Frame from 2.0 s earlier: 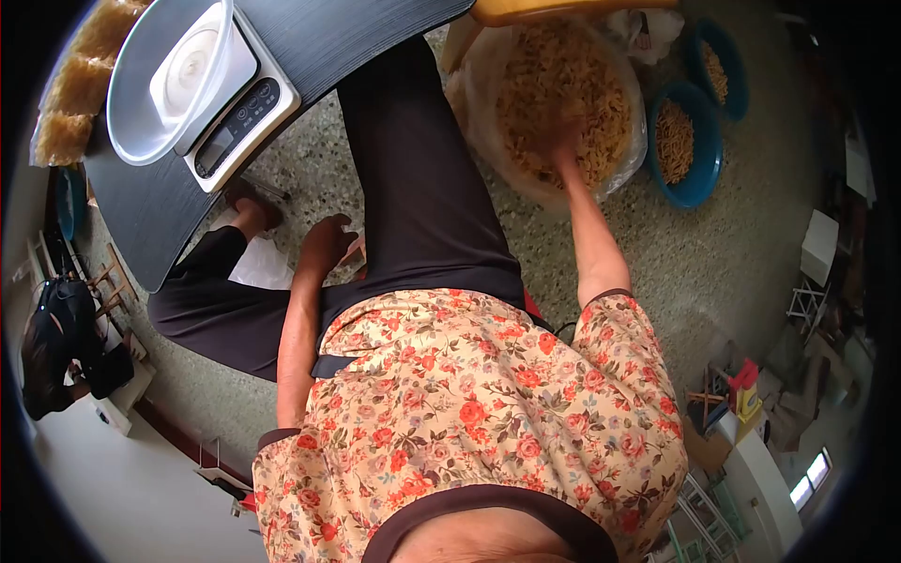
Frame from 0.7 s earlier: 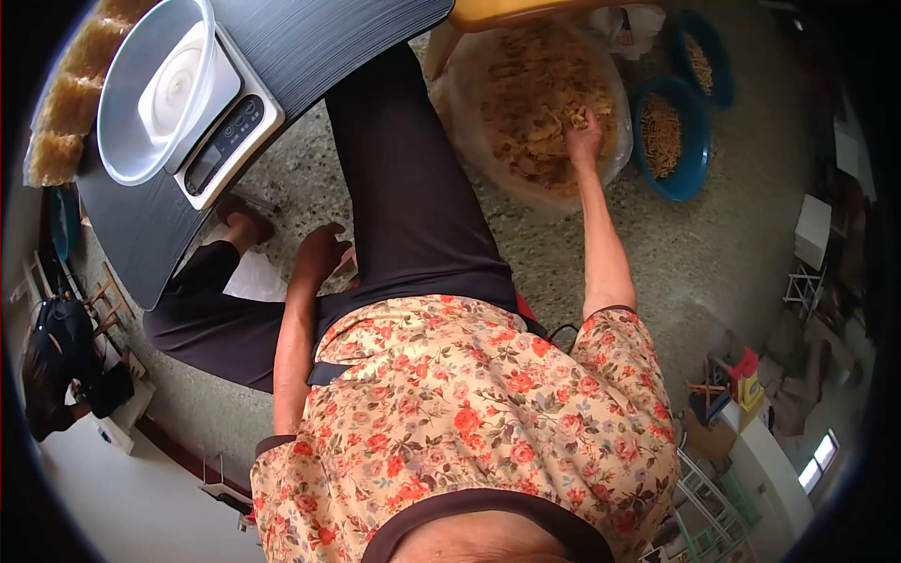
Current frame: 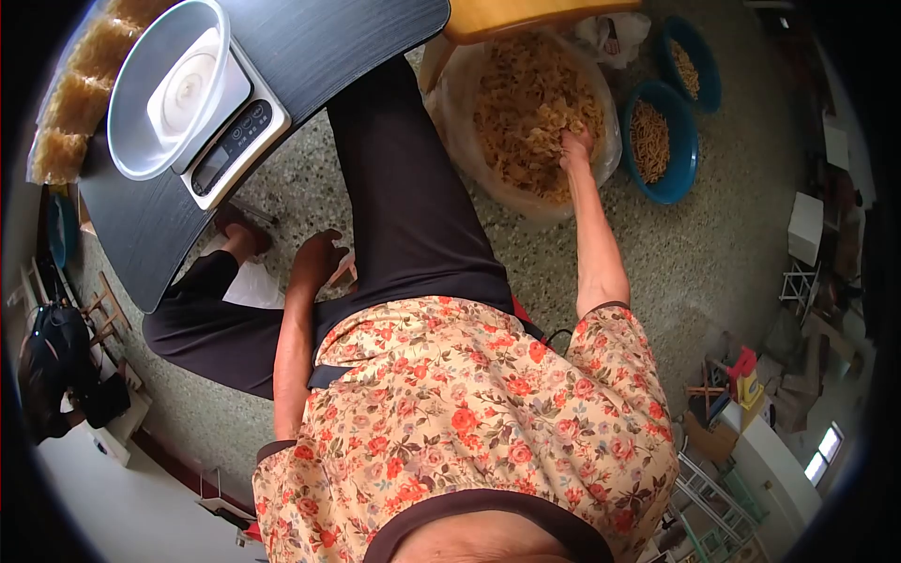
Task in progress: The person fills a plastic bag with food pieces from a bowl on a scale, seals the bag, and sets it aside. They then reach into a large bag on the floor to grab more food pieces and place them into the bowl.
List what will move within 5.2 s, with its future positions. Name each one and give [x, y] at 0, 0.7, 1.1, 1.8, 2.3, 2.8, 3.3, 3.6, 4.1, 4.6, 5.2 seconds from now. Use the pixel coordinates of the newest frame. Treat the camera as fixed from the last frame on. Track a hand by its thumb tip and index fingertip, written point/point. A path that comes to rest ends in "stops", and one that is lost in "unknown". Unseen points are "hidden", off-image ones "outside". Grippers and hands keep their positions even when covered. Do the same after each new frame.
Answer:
large handful of yellow food strips: [563, 124] [573, 120] [576, 111] [629, 97] outside [163, 3] [172, 46] [181, 67] [169, 78] stops
left hand: [346, 252]/[338, 236] [348, 252]/[340, 234] [343, 250]/[336, 233] [341, 254]/[332, 234] [339, 279]/[333, 252] [104, 213]/[31, 200] [126, 140]/[70, 81] [93, 122]/[90, 59] unknown
right hand: [560, 127]/[571, 116] [575, 124]/[581, 98] [578, 121]/[586, 94] [642, 108]/[657, 87] unknown

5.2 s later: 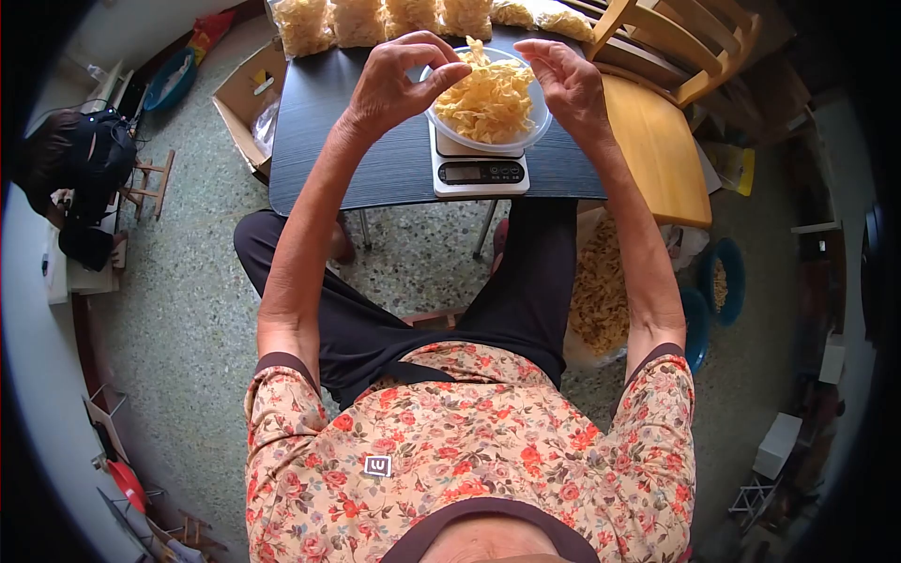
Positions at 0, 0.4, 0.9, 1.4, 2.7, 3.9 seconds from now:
left hand: [469, 80]/[457, 70] [461, 90]/[444, 79] [458, 100]/[448, 34] [473, 268]/[436, 260] [444, 288]/[439, 274] [449, 286]/[443, 270]
right hand: [531, 59]/[521, 48] [530, 76]/[521, 67] [546, 79]/[540, 67] [554, 199]/[578, 211] [456, 263]/[459, 263] [478, 84]/[471, 44]

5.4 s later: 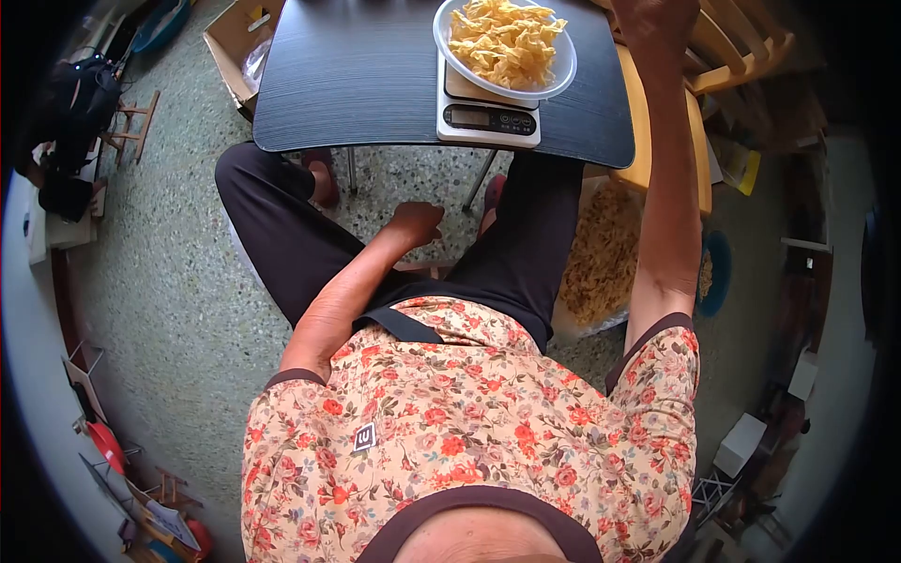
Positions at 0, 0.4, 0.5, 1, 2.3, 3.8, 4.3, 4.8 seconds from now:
small clump of yellow food strips: hidden hidden hidden outside [618, 6] [598, 9] [648, 85] [613, 254]
left hand: [438, 238]/[434, 220] [438, 239]/[433, 220] [438, 239]/[433, 220] [438, 238]/[434, 219] [518, 47]/[532, 11] [506, 1]/outside [509, 7]/outside [614, 236]/[610, 229]
right hand: outside outside outside outside outside/[635, 12] [591, 6]/[587, 16] [658, 89]/[654, 82] [624, 253]/[627, 226]

